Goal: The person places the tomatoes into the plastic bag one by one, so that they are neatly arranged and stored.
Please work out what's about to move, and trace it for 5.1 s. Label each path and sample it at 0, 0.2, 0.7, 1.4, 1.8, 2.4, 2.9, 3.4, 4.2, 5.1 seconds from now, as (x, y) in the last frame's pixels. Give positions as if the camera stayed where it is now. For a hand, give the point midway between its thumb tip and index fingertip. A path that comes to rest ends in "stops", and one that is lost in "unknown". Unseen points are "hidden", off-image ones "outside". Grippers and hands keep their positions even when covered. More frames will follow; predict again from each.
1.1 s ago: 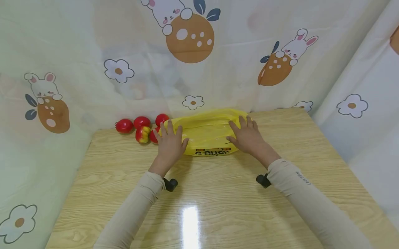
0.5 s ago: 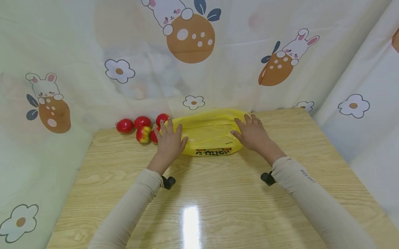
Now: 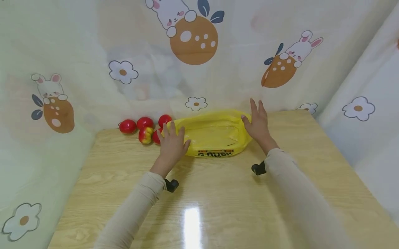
left hand: (194, 133) (189, 134) (186, 134) (182, 133) (179, 133) (171, 133) (159, 132) (156, 130) (158, 128) (155, 126)
right hand: (252, 109) (252, 112) (251, 117) (256, 118) (260, 119) (259, 121) (260, 122) (260, 123) (259, 125) (258, 126)

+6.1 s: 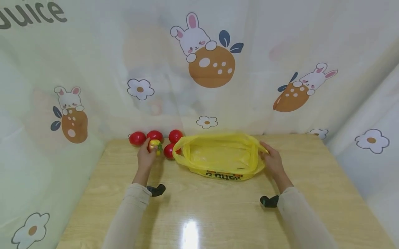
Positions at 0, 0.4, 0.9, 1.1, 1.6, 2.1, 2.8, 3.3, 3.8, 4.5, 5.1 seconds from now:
yellow and red tomato: (155, 147) (155, 144) (160, 142) (161, 140) (166, 137) (167, 134) (174, 131) (187, 134) (197, 143) (202, 147) (206, 153)
left hand: (161, 141) (161, 139) (166, 135) (167, 134) (172, 130) (173, 128) (180, 125) (193, 128) (203, 135) (209, 141) (214, 146)

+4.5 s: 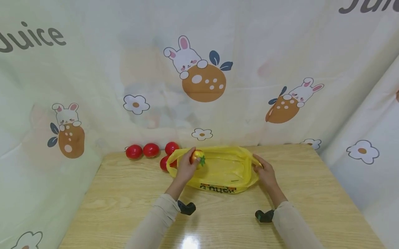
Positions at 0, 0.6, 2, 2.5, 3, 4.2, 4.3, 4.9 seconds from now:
yellow and red tomato: (198, 158) (202, 164) (203, 166) stops
left hand: (204, 152) (210, 157) (214, 162) (214, 162) (197, 153) (172, 154) (174, 155) (178, 159)

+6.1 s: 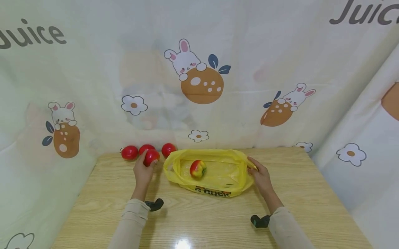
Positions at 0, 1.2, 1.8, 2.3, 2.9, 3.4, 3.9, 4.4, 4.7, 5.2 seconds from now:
red tomato: (152, 158) (150, 149) (158, 148) (161, 148) (166, 146) (170, 146) (174, 145) (184, 148) (188, 150) (202, 155)
left hand: (159, 154) (159, 144) (167, 145) (170, 145) (175, 143) (178, 142) (182, 142) (193, 145) (197, 147) (210, 152)

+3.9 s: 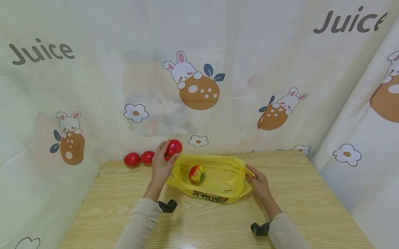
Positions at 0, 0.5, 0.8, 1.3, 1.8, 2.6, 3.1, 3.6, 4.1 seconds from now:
red tomato: (173, 149) (184, 151) (188, 153) (201, 158) (213, 168) (220, 177) (217, 181) (213, 181) (213, 181)
left hand: (182, 146) (192, 149) (196, 151) (209, 155) (222, 165) (229, 175) (226, 179) (227, 179) (223, 179)

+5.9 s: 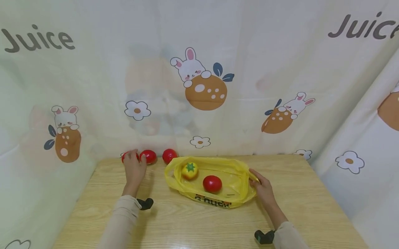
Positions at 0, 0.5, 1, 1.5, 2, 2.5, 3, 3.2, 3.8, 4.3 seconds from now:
red tomato: (128, 158) (130, 157) (130, 157) (133, 155) (131, 158) (133, 162) (129, 158) (128, 155) (133, 148) (141, 145)
left hand: (149, 152) (142, 150) (141, 151) (143, 150) (140, 156) (143, 160) (138, 154) (137, 151) (142, 144) (150, 140)
right hand: (256, 173) (258, 173) (262, 173) (265, 174) (260, 173) (254, 171) stops

